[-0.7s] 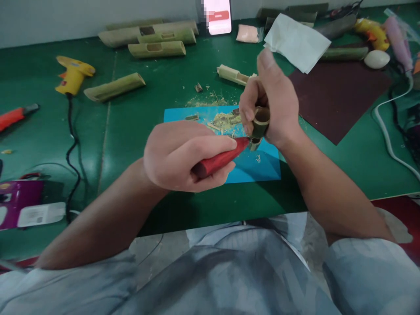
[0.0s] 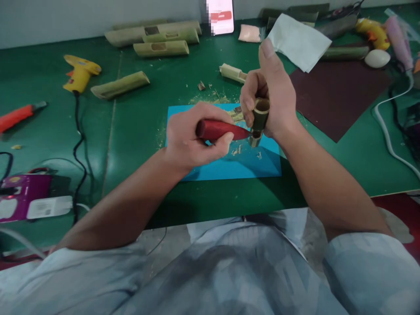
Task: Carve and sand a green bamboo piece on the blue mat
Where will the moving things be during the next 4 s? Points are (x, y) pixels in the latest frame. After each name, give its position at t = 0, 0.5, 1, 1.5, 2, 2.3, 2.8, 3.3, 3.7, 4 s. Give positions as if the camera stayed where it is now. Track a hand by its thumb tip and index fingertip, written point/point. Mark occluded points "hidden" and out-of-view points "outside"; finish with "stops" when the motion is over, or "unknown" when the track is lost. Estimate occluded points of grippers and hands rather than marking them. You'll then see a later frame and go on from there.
red-handled carving knife: (224, 131) (221, 124) (227, 153) (235, 155) (226, 145) (226, 142) (226, 141) (225, 142) (224, 137) (224, 137)
notched green bamboo piece: (259, 123) (259, 119) (261, 118) (263, 117) (261, 117) (261, 117) (264, 115) stops
left hand: (234, 135)/(231, 122) (230, 117)/(225, 113) (236, 157)/(235, 139) (231, 166)/(236, 162) (231, 156)/(242, 138) (229, 153)/(240, 139) (227, 148)/(236, 141) (230, 153)/(241, 139) (230, 147)/(237, 138) (227, 146)/(237, 137)
right hand: (274, 5)/(258, 108) outside/(257, 103) outside/(257, 99) (294, 16)/(263, 98) (303, 23)/(264, 98) (294, 17)/(265, 99) (294, 14)/(268, 96) (316, 12)/(274, 93) (289, 20)/(270, 94) (306, 11)/(272, 91)

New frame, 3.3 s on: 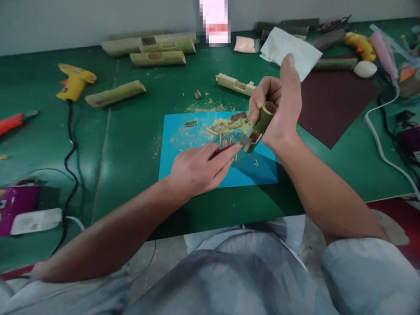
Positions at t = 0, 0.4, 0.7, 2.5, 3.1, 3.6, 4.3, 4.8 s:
red-handled carving knife: (222, 151) (220, 146) (221, 146) hidden (222, 150) (218, 152) (215, 150) (215, 146)
notched green bamboo piece: (260, 127) (258, 127) (260, 126) (257, 127) (250, 132) (253, 129) (250, 131) (249, 131)
right hand: (304, 36)/(267, 106) (279, 42)/(264, 108) (294, 35)/(266, 105) (294, 43)/(258, 105) (271, 48)/(248, 117) (276, 48)/(251, 114) (272, 53)/(247, 120) (268, 45)/(249, 117)

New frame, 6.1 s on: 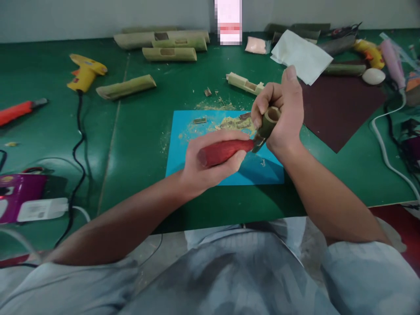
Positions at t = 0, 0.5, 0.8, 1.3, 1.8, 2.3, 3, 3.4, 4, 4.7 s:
red-handled carving knife: (227, 151) (228, 159) (233, 167) (220, 143) (221, 140) (225, 149) (228, 152) (227, 148) (220, 143) (225, 141)
notched green bamboo piece: (266, 129) (256, 132) (256, 130) (257, 132) (260, 130) (257, 135) (259, 134) (261, 134) (264, 131) (265, 125)
left hand: (246, 153)/(250, 142) (247, 158)/(254, 151) (247, 165)/(253, 154) (239, 146)/(243, 139) (231, 136)/(233, 135) (233, 153)/(243, 150) (239, 160)/(243, 151) (235, 158)/(247, 146) (217, 150)/(230, 135) (233, 147)/(243, 139)
right hand: (308, 49)/(267, 113) (276, 65)/(258, 123) (286, 60)/(257, 120) (289, 56)/(257, 123) (278, 62)/(261, 119) (262, 70)/(254, 126) (273, 61)/(261, 121) (269, 63)/(259, 127) (283, 53)/(265, 122) (290, 63)/(277, 111)

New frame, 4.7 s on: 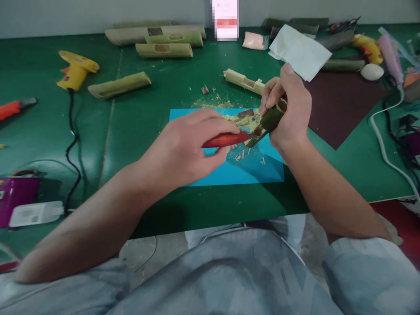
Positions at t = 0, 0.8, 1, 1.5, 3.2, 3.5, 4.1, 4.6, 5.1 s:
red-handled carving knife: (225, 140) (223, 129) (223, 129) (217, 138) (238, 148) (235, 152) (235, 154) (239, 143) (235, 137)
notched green bamboo piece: (266, 123) (268, 132) (267, 133) (273, 128) (276, 120) (269, 123) (264, 127) (259, 131) (260, 133)
left hand: (233, 146)/(243, 137) (227, 133)/(230, 117) (227, 133)/(231, 121) (218, 135)/(228, 127) (237, 152)/(244, 147) (240, 155)/(250, 142) (239, 157)/(247, 147) (239, 154)/(248, 146) (239, 147)/(250, 140)
right hand: (291, 58)/(278, 108) (276, 74)/(276, 95) (274, 78)/(274, 99) (327, 36)/(283, 107) (286, 50)/(274, 93) (273, 59)/(273, 104) (270, 62)/(271, 112) (276, 46)/(269, 114) (274, 50)/(269, 111)

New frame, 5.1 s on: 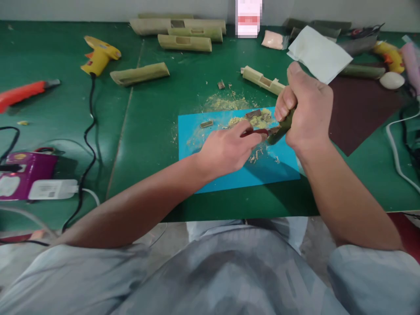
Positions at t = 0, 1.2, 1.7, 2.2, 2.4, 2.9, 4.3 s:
red-handled carving knife: (250, 133) (250, 142) stops
notched green bamboo piece: (281, 129) (293, 120) (292, 122) (293, 121) (293, 121) (295, 120) hidden
right hand: (312, 45)/(293, 109) (344, 32)/(307, 99) (321, 47)/(301, 103) (331, 33)/(306, 101) (335, 31)/(309, 99) (354, 24)/(312, 99) unknown

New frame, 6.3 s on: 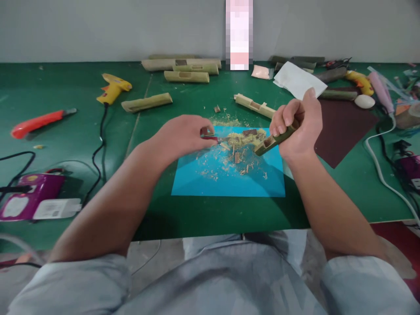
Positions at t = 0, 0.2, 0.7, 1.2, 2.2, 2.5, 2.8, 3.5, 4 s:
notched green bamboo piece: (277, 138) (276, 139) (280, 140) (274, 138) (284, 141) (257, 146) (259, 138) (267, 137) (268, 149)
small brown sandpaper scrap: (250, 133) (250, 133) (250, 133) (241, 135) (235, 143) (220, 140) (205, 136) (207, 135) hidden
right hand: (333, 80)/(291, 125) (331, 85)/(290, 126) (330, 84)/(295, 124) (326, 86)/(293, 119) (271, 127)/(268, 121) (244, 146)/(246, 144) (253, 138)/(252, 141) (284, 111)/(283, 105) (283, 147)/(278, 137)

